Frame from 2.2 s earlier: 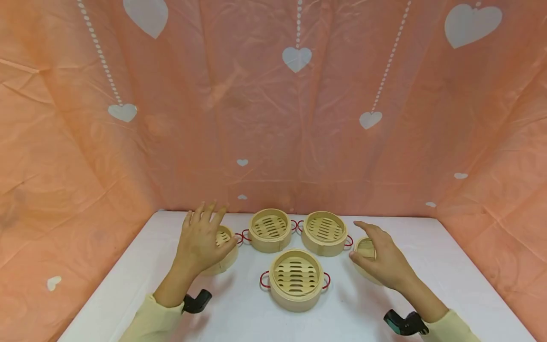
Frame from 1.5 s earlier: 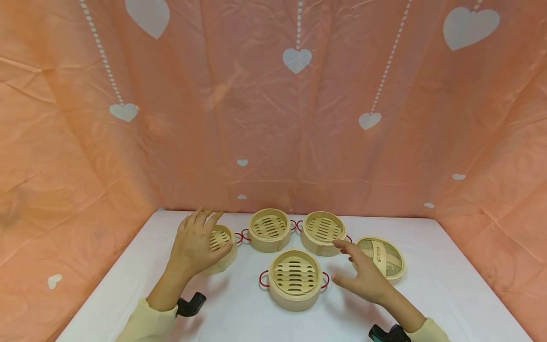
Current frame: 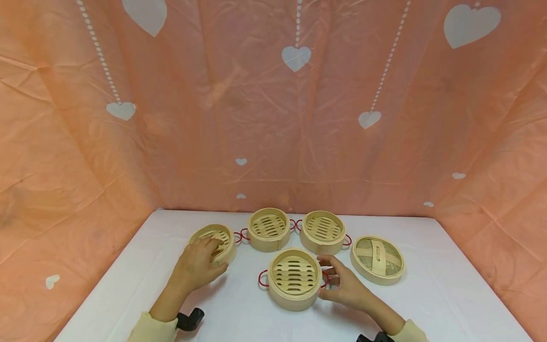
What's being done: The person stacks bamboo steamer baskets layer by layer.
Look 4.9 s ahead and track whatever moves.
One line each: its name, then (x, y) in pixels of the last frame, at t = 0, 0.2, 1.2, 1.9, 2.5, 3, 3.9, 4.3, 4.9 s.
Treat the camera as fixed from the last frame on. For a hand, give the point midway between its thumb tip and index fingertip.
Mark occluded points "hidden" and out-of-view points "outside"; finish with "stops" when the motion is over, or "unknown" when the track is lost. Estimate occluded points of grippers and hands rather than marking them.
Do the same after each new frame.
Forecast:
bamboo steamer basket with red handles: (213, 247) (213, 247) (213, 247) (212, 247) (213, 247) (217, 246) (242, 242) (255, 244) (273, 253)
left hand: (220, 254) (217, 256) (217, 258) (217, 259) (218, 259) (221, 260) (245, 262) (257, 265) (271, 276)

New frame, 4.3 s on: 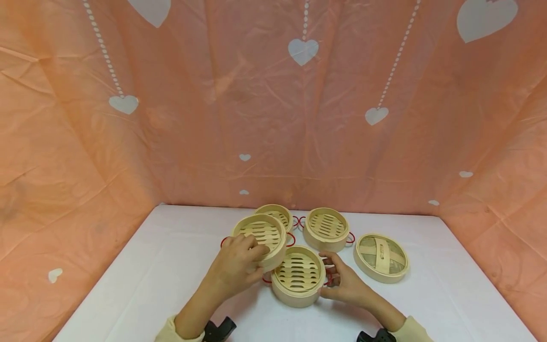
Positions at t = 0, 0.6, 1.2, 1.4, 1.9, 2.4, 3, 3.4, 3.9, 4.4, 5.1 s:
bamboo steamer basket with red handles: (259, 241) (277, 251) (291, 257) (293, 258) (298, 261) stops
left hand: (260, 262) (275, 273) (286, 282) (289, 284) (294, 287) stops

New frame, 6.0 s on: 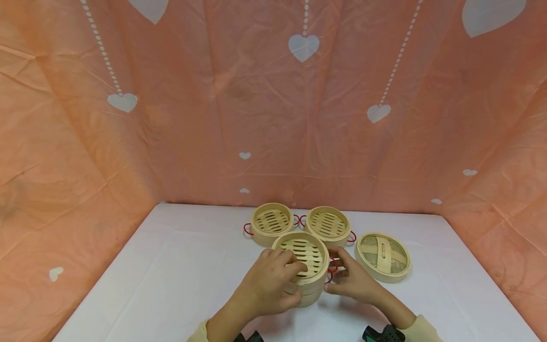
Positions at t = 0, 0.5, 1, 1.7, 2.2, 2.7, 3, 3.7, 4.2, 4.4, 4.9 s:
left hand: (298, 282) (283, 266) (273, 248) (260, 232) (260, 229) (262, 230) (263, 231) (265, 234) stops

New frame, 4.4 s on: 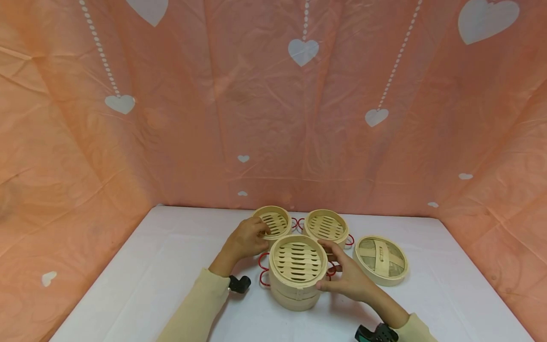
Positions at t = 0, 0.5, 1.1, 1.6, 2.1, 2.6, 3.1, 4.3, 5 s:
bamboo steamer basket with red handles: (272, 226) (271, 226) (270, 227) (266, 227) (262, 223) (258, 218) (256, 215) (263, 218) (262, 216)
left hand: (264, 239) (266, 240) (267, 240) (262, 239) (257, 236) (253, 231) (250, 228) (254, 233) (255, 233)

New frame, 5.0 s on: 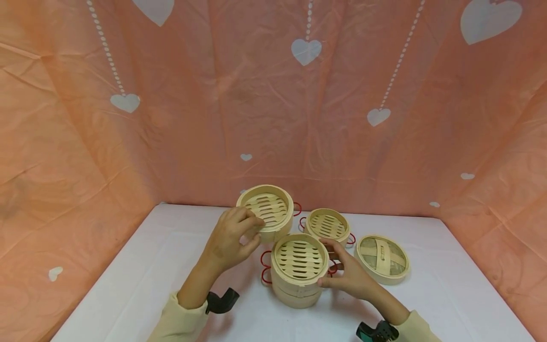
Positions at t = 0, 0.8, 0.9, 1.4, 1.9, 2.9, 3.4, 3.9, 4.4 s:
bamboo steamer basket with red handles: (265, 214) (273, 223) (275, 223) (283, 230) (291, 236) (300, 246) stops
left hand: (257, 231) (262, 241) (262, 242) (270, 249) (278, 257) (286, 267) stops

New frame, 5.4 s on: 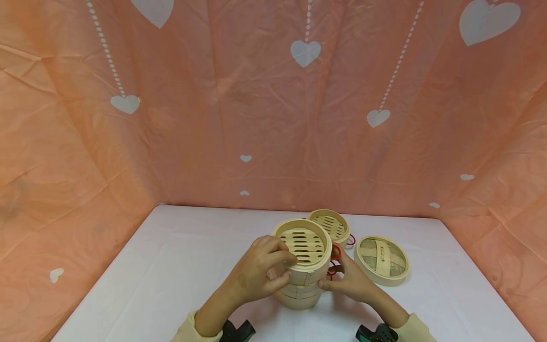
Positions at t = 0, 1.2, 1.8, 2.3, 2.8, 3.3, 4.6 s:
left hand: (289, 268) (277, 247) (278, 252) (279, 256) (279, 257) (280, 258) (282, 248)
right hand: (316, 261) (340, 257) (341, 250) (336, 242) (329, 240) (324, 243) (320, 242)

